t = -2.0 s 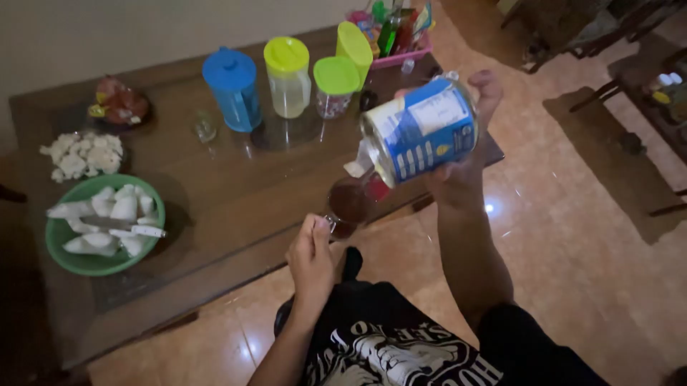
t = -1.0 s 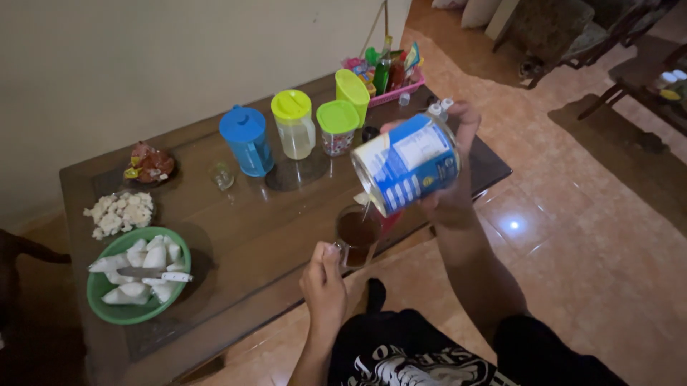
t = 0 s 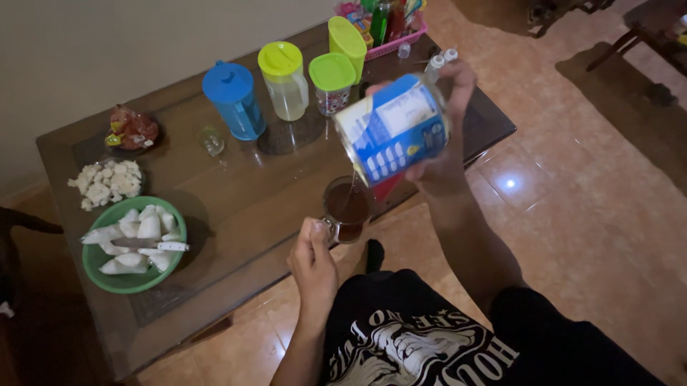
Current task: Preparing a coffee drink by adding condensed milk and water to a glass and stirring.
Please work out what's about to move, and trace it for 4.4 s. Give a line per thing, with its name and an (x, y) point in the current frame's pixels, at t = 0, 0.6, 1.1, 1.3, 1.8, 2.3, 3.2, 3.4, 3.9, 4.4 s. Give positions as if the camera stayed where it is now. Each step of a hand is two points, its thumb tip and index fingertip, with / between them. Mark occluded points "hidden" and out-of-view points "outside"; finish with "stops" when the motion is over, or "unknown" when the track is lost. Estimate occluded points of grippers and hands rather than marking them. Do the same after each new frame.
blue and white condensed milk can: (392, 130) (386, 134) (386, 133) (388, 127) (380, 126) (382, 124) (387, 125) (382, 119) (379, 115) (368, 134)
glass mug of coffee: (348, 207) (345, 204) (344, 202) (341, 199) (339, 197) (337, 192) (340, 193) (340, 193) (336, 188) (342, 196)
left hand: (316, 222)/(324, 239) (312, 222)/(322, 237) (310, 219)/(318, 236) (308, 216)/(319, 233) (307, 213)/(317, 230) (304, 207)/(314, 224) (305, 209)/(315, 227) (305, 209)/(313, 228) (300, 203)/(309, 221) (308, 205)/(313, 208)
right hand: (410, 173)/(442, 66) (410, 184)/(437, 64) (410, 187)/(438, 61) (409, 177)/(437, 58) (402, 180)/(432, 56) (402, 173)/(430, 72) (405, 174)/(437, 68) (401, 168)/(433, 63) (392, 164)/(409, 58) (383, 175)/(381, 82)

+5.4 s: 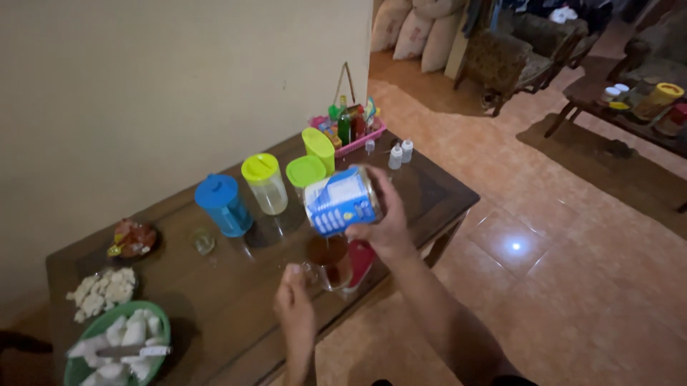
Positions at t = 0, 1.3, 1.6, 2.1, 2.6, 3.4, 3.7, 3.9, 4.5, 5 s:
blue and white condensed milk can: (342, 202) (359, 202) (333, 211) (320, 208) (317, 207) (319, 211) (312, 205) (317, 196) (314, 202) (309, 201)
glass mug of coffee: (330, 261) (331, 255) (315, 262) (307, 263) stops
left hand: (296, 272)/(301, 266) (297, 244)/(302, 261) (281, 257)/(285, 251) (275, 262)/(284, 262) (274, 264)/(284, 262) (280, 260)/(289, 263) (278, 263)/(287, 264) (274, 265)/(284, 265) (275, 266)/(284, 267) (276, 266)/(284, 281)
right hand: (348, 232)/(356, 167) (356, 236)/(383, 175) (328, 245)/(365, 185) (313, 239)/(350, 187) (309, 239)/(349, 184) (311, 239)/(345, 191) (304, 234)/(339, 185) (308, 224)/(343, 176) (308, 229)/(339, 182) (304, 228)/(335, 179)

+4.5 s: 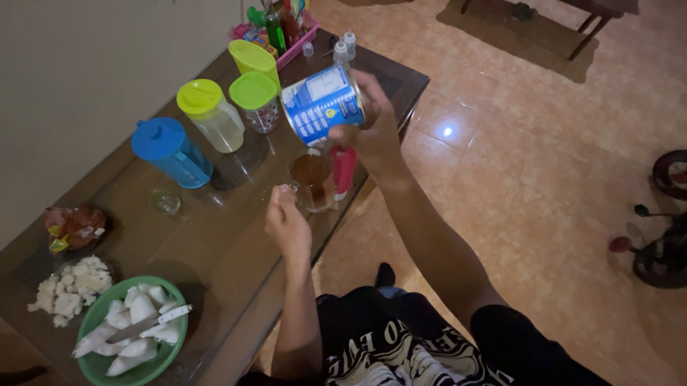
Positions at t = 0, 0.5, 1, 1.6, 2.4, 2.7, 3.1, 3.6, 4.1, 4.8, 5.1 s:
blue and white condensed milk can: (322, 104) (318, 103) (316, 102) (318, 101) (318, 111) (315, 113) (320, 120) (312, 126) (311, 166) (311, 191) (311, 195)
glass mug of coffee: (313, 180) (313, 181) (312, 181) (315, 180) (313, 182) (309, 184) (311, 185) (308, 187) (303, 199) (303, 219) (303, 219)
left hand: (282, 190)/(289, 188) (283, 189)/(295, 202) (281, 192)/(293, 203) (285, 191)/(292, 193) (281, 192)/(293, 191) (278, 194)/(289, 197) (280, 194)/(290, 199) (281, 200)/(289, 204) (286, 214)/(295, 222) (292, 234)/(299, 237) (294, 234)/(301, 236)
right hand: (331, 134)/(338, 75) (327, 134)/(335, 71) (325, 136)/(336, 67) (327, 134)/(339, 67) (328, 141)/(337, 77) (324, 146)/(334, 80) (330, 155)/(339, 88) (321, 160)/(330, 96) (311, 186)/(322, 143) (312, 203)/(318, 172) (314, 207)/(318, 175)

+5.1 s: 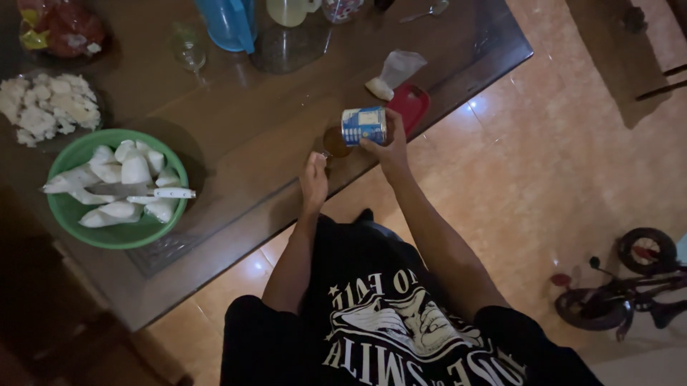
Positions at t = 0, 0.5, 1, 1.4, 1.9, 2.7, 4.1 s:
blue and white condensed milk can: (364, 127) (366, 121) (376, 97) (375, 94) (368, 93) (366, 91) (365, 97)
left hand: (320, 155)/(323, 160) (326, 159)/(326, 161) (299, 146)/(294, 133) (307, 142)/(309, 134) (359, 130)/(356, 72) (360, 124)/(365, 67) (363, 128)/(365, 75)
right hand: (361, 141)/(381, 109) (364, 138)/(385, 96) (376, 118)/(394, 72) (375, 116)/(396, 71) (366, 116)/(390, 69) (378, 112)/(402, 60) (362, 131)/(385, 75)

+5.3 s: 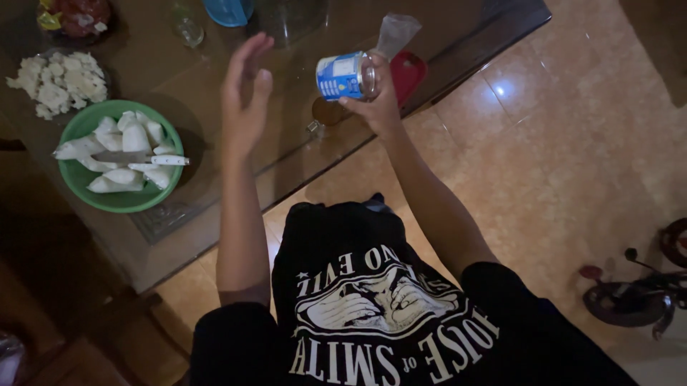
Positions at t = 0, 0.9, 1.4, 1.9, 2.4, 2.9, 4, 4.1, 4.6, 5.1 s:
blue and white condensed milk can: (346, 77) (351, 77) (354, 67) (349, 69) (349, 70) (344, 72) (325, 61) (324, 62) (327, 73) (328, 78)
left hand: (268, 72)/(260, 35) (292, 128)/(290, 114) (312, 158)/(309, 144) (299, 153)/(298, 141) (303, 156)/(301, 146) (307, 152)/(309, 155) (297, 174)/(300, 173) (298, 171)/(298, 171) (329, 143)/(321, 137) (331, 137)/(319, 133)
right hand: (341, 101)/(366, 56) (349, 100)/(370, 51) (352, 93)/(382, 38) (346, 93)/(370, 41) (348, 95)/(366, 45) (347, 97)/(356, 43) (338, 81)/(319, 34) (339, 81)/(318, 33) (345, 88)/(311, 49) (345, 90)/(312, 54)

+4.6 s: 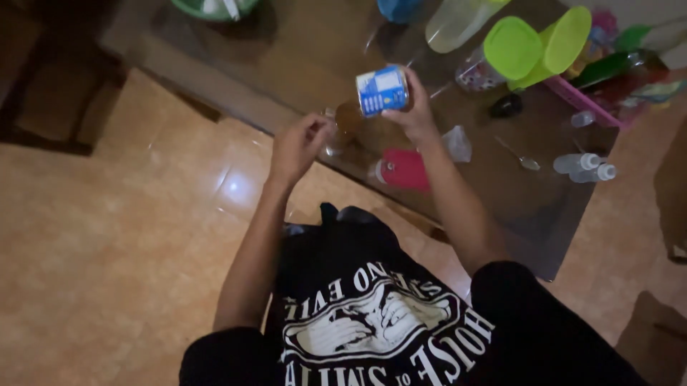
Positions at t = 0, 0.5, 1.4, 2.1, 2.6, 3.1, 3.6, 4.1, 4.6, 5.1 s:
glass mug of coffee: (348, 121) (348, 121) (348, 121) (348, 121) (348, 121) (355, 133) stops
left hand: (326, 129)/(326, 118) (334, 131)/(330, 119) (323, 142)/(323, 138) (383, 143)/(372, 131) (347, 145)/(344, 132) (343, 133)/(352, 123) (342, 134)/(349, 125) (341, 130)/(348, 123) (341, 125)/(346, 116) (343, 133)/(342, 123)

